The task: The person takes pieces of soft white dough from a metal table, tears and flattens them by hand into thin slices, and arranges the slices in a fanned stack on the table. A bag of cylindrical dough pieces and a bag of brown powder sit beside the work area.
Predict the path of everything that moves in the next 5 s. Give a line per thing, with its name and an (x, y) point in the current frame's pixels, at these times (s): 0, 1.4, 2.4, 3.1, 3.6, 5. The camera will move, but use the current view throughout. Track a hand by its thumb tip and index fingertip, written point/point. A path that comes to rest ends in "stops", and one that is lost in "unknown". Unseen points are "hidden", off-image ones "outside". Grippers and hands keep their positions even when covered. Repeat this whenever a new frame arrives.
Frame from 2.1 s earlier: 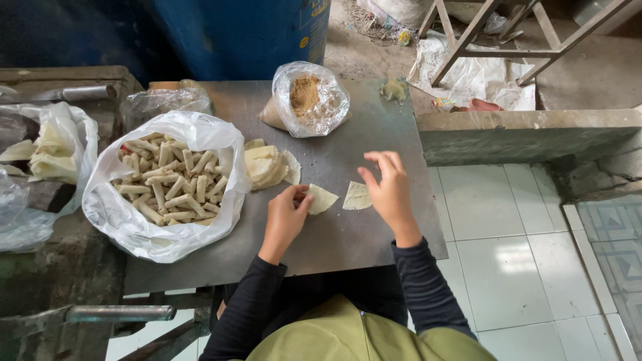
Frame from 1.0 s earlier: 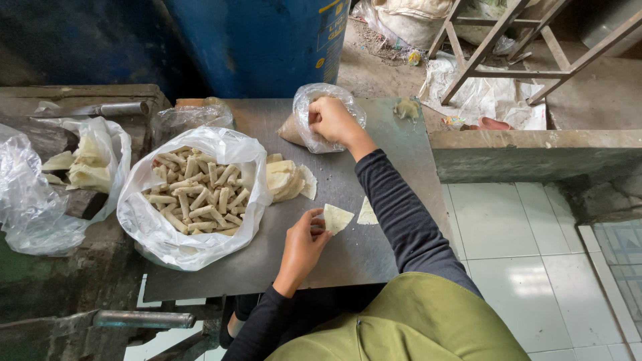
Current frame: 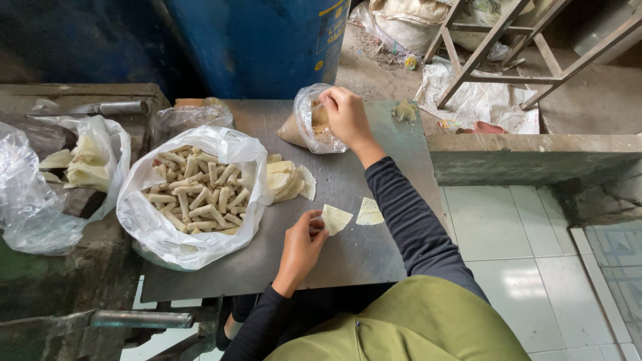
triangular dough wrapper: (335, 219) (367, 183) (368, 187) (354, 175) (345, 179) (350, 184)
small clear plastic spoon: (320, 103) (383, 170) (384, 188) hidden hidden hidden
left hand: (327, 231)/(320, 212) (354, 190)/(347, 174) (357, 195)/(353, 182) (352, 178)/(348, 178) (345, 186)/(343, 184) (350, 190)/(343, 190)
right hand: (323, 96)/(324, 97) (416, 157)/(409, 161) (410, 192)/(404, 189) (367, 178)/(373, 171) (353, 191)/(351, 181) (354, 188)/(359, 185)

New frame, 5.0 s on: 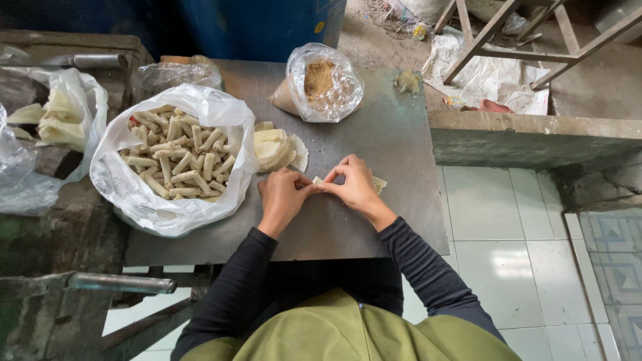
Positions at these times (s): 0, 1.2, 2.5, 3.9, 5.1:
triangular dough wrapper: (318, 183) (313, 170) hidden hidden hidden
triangular dough wrapper: (378, 185) (378, 185) (378, 185) (309, 165) (322, 177)
small clear plastic spoon: hidden hidden hidden (312, 66) (331, 185)
left hand: (317, 190)/(309, 190) (308, 170)/(304, 169) (297, 171)/(285, 165) (298, 173)/(295, 166) (305, 181)/(300, 174)
right hand: (322, 188)/(328, 184) (317, 167)/(321, 167) (317, 90)/(318, 79) (325, 58)/(320, 58) (357, 192)/(351, 190)

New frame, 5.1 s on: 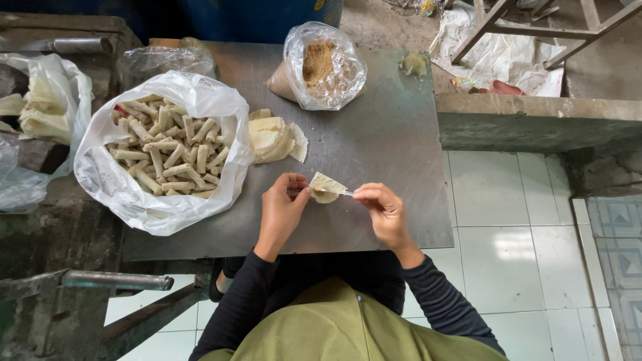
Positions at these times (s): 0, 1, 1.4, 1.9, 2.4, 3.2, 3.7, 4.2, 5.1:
triangular dough wrapper: (326, 188) (323, 193) (323, 185) (316, 183) (318, 175) (317, 179) (316, 182) (317, 187) (325, 181)
left hand: (308, 188)/(303, 179) (312, 196)/(308, 187) (314, 190)/(312, 182) (314, 202)/(311, 195) (310, 196)/(311, 190) (310, 183)/(311, 181) (309, 187)/(302, 187) (311, 192)/(308, 193) (314, 181)/(309, 173)
right hand: (364, 199)/(357, 198) (336, 92)/(358, 61) (337, 190)/(345, 181) (324, 195)/(326, 184) (322, 194)/(319, 180) (324, 182)/(327, 175) (321, 184)/(327, 182) (324, 188)/(327, 186) (336, 162)/(341, 162)

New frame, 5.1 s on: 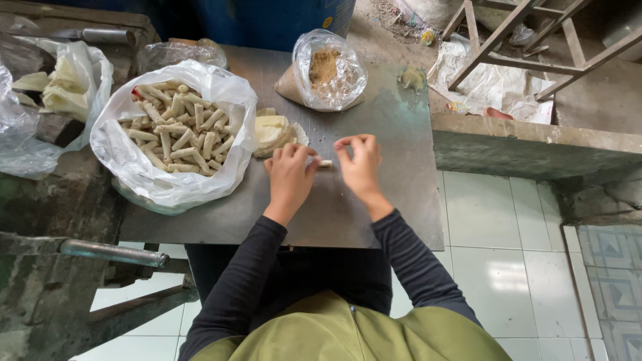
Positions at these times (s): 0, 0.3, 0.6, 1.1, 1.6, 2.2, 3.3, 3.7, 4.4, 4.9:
triangular dough wrapper: (324, 163) (333, 148) (215, 104) hidden hidden hidden hidden hidden hidden hidden
thick stack of dough wrappers: (272, 132) (272, 132) (272, 132) (272, 132) (269, 122) (293, 127) (337, 142) (336, 145) (342, 146) (336, 143)
thin dough slice: hidden hidden hidden hidden hidden hidden hidden (397, 74) (376, 63) (376, 63)
left hand: (314, 162)/(310, 154) (328, 151)/(324, 149) (211, 111)/(197, 117) (264, 189)/(265, 157) (252, 168)/(247, 138) (260, 123)/(268, 107) (335, 117)/(340, 111) (326, 113)/(330, 110) (320, 103)/(334, 106) (340, 123)/(341, 113)
right hand: (336, 146)/(341, 146) (313, 206)/(308, 203) (413, 168)/(393, 166) (346, 165)/(341, 153) (255, 133)/(247, 114) (288, 97)/(288, 87) (343, 118)/(349, 110) (398, 75)/(397, 71) (362, 82)/(365, 71) (346, 114)/(345, 105)

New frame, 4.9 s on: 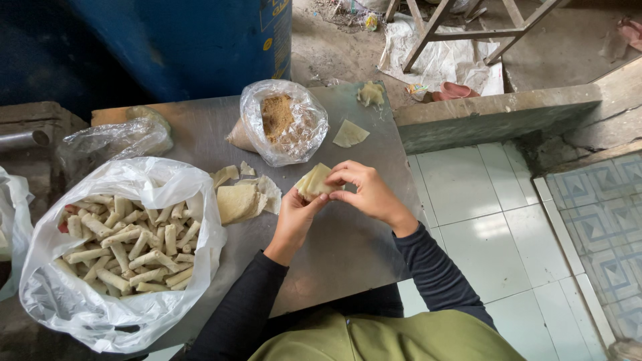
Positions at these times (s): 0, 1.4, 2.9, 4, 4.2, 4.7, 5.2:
thin dough slice: hidden hidden hidden (320, 189) (327, 188) (352, 140) (348, 139)
left hand: (325, 195)/(323, 180) (317, 191)/(317, 184) (319, 194)/(323, 185) (318, 194)/(318, 184) (316, 193)/(318, 184) (302, 188)/(305, 182) (303, 186)/(308, 182)
right hand: (332, 194)/(328, 183) (355, 148)/(345, 138) (328, 203)/(328, 191) (323, 204)/(327, 193) (331, 189)/(331, 185) (360, 149)/(350, 140) (349, 158)/(343, 147)

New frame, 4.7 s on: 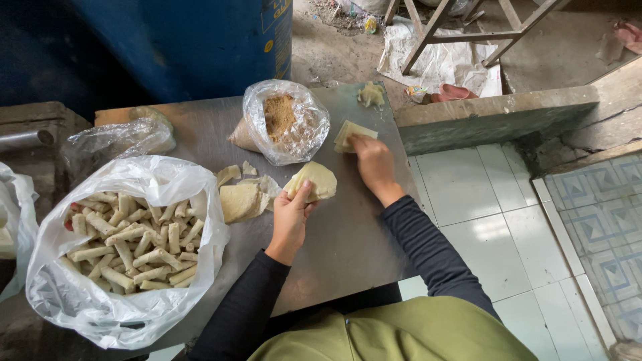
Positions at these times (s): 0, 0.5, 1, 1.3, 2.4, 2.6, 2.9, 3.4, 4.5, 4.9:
left hand: (306, 183)/(309, 178) (307, 181)/(311, 177) (309, 183)/(313, 178) (309, 182)/(313, 177) (311, 184)/(315, 179) (322, 192)/(322, 178) stops
right hand: (362, 146)/(353, 136) (352, 154)/(345, 144) (375, 135)/(375, 132) (370, 136)/(373, 135) (369, 131)/(374, 127) (339, 172)/(343, 157) (336, 184)/(333, 181) (337, 185)/(332, 185) (334, 188)/(334, 188) (329, 198)/(333, 189)

